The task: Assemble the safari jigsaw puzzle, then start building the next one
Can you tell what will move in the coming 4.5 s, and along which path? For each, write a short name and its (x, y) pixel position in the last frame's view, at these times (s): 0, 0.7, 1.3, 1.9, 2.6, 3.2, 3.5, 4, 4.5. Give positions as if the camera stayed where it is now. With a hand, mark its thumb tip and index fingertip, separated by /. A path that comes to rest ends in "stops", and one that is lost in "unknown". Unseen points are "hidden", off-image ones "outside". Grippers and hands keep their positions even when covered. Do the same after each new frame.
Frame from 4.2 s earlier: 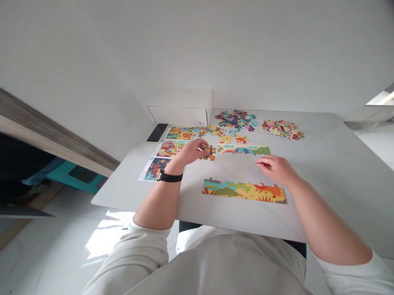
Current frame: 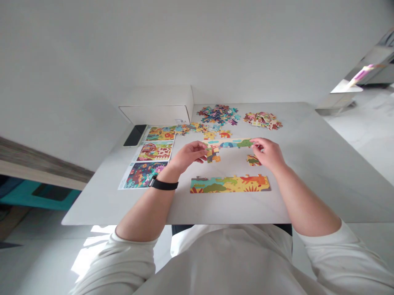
orange, blue and grey puzzle piece: (213, 153) (211, 154) (197, 159) (199, 158) (227, 152) (255, 142) (257, 145) (255, 160) (254, 160)
left hand: (211, 152)/(206, 150) (210, 151)/(205, 150) (195, 158)/(193, 155) (197, 158)/(193, 155) (222, 159)/(216, 157) (219, 154)/(214, 156) (220, 156)/(216, 158) (222, 160)/(220, 162) (224, 162)/(221, 164)
right hand: (253, 146)/(249, 143) (256, 144)/(252, 140) (253, 147)/(250, 142) (252, 148)/(249, 143) (227, 159)/(228, 157) (257, 139)/(259, 142) (257, 141)/(260, 141) (254, 159)/(259, 155) (254, 163)/(254, 157)

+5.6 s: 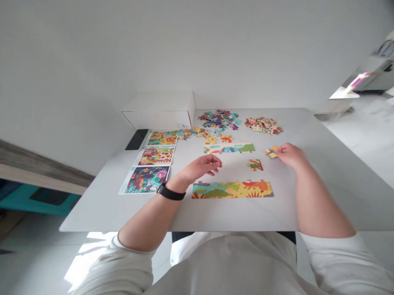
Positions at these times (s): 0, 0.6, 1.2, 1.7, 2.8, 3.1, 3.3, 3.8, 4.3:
yellow and orange puzzle piece: hidden hidden hidden (186, 134) (192, 128) (193, 130) (186, 137) hidden hidden
left hand: (224, 165)/(221, 166) (201, 147)/(199, 146) (180, 139)/(176, 131) (181, 138)/(178, 127) (194, 136)/(195, 124) (194, 139)/(196, 125) (185, 143)/(192, 130) (198, 137)/(199, 128) (199, 137)/(196, 126)
right hand: (276, 154)/(277, 154) (277, 153)/(280, 155) (274, 152)/(277, 154) (272, 151)/(273, 152) (267, 151)/(267, 153) (266, 151)/(264, 153) (265, 151)/(264, 152) stops

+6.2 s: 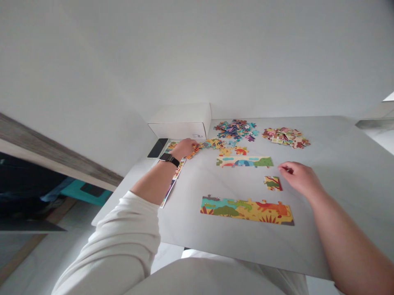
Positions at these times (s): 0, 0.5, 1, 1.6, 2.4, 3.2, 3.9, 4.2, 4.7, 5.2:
yellow, blue and grey puzzle piece: hidden (200, 144) (199, 140) (202, 143) (206, 163) (211, 189) stops
left hand: (194, 149)/(198, 145) (202, 150)/(199, 143) (198, 141)/(197, 137) (200, 145)/(194, 146) (206, 165)/(200, 160) (210, 189)/(205, 184) (208, 193)/(210, 183) (208, 194)/(213, 183) (211, 192)/(213, 179) (210, 202)/(216, 185)

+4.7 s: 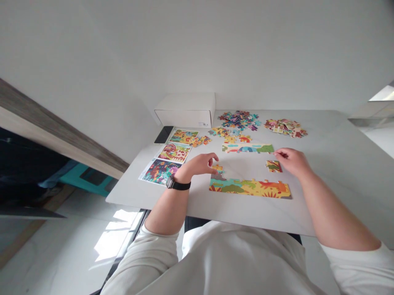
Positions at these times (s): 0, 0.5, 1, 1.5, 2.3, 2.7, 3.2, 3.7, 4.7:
left hand: (217, 174)/(218, 163) (216, 183)/(221, 168) (222, 164)/(221, 161) (211, 157)/(213, 154) (206, 154)/(210, 150) (208, 155)/(211, 151) stops
right hand: (275, 154)/(273, 156) (275, 153)/(272, 155) (265, 145)/(262, 144) (245, 135)/(242, 134) (238, 134)/(237, 130) (242, 133)/(241, 130) (247, 134)/(245, 131) (223, 138)/(223, 132) (222, 133)/(219, 128)

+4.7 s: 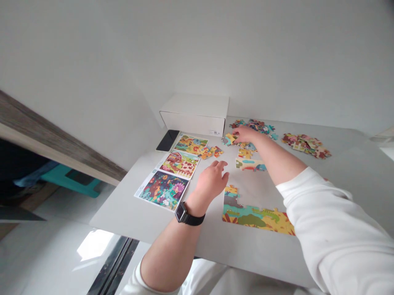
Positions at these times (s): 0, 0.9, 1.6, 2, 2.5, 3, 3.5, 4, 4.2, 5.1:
green tree puzzle piece: (231, 138) (244, 160) (230, 161) (232, 162) (234, 163) (237, 164) stops
left hand: (225, 173)/(227, 166) (233, 168)/(229, 160) (226, 164)/(223, 156) (227, 162)/(227, 154) (229, 162)/(228, 156) (236, 168)/(238, 163) (236, 170)/(238, 163) (237, 171)/(238, 163) stops
right hand: (234, 143)/(231, 137) (243, 153)/(243, 151) (285, 167)/(281, 163) (292, 169)/(287, 167) (290, 170)/(285, 168) (285, 173)/(279, 169) (283, 174)/(278, 169) (283, 174)/(278, 170) (283, 175)/(278, 169) (288, 174)/(281, 168)

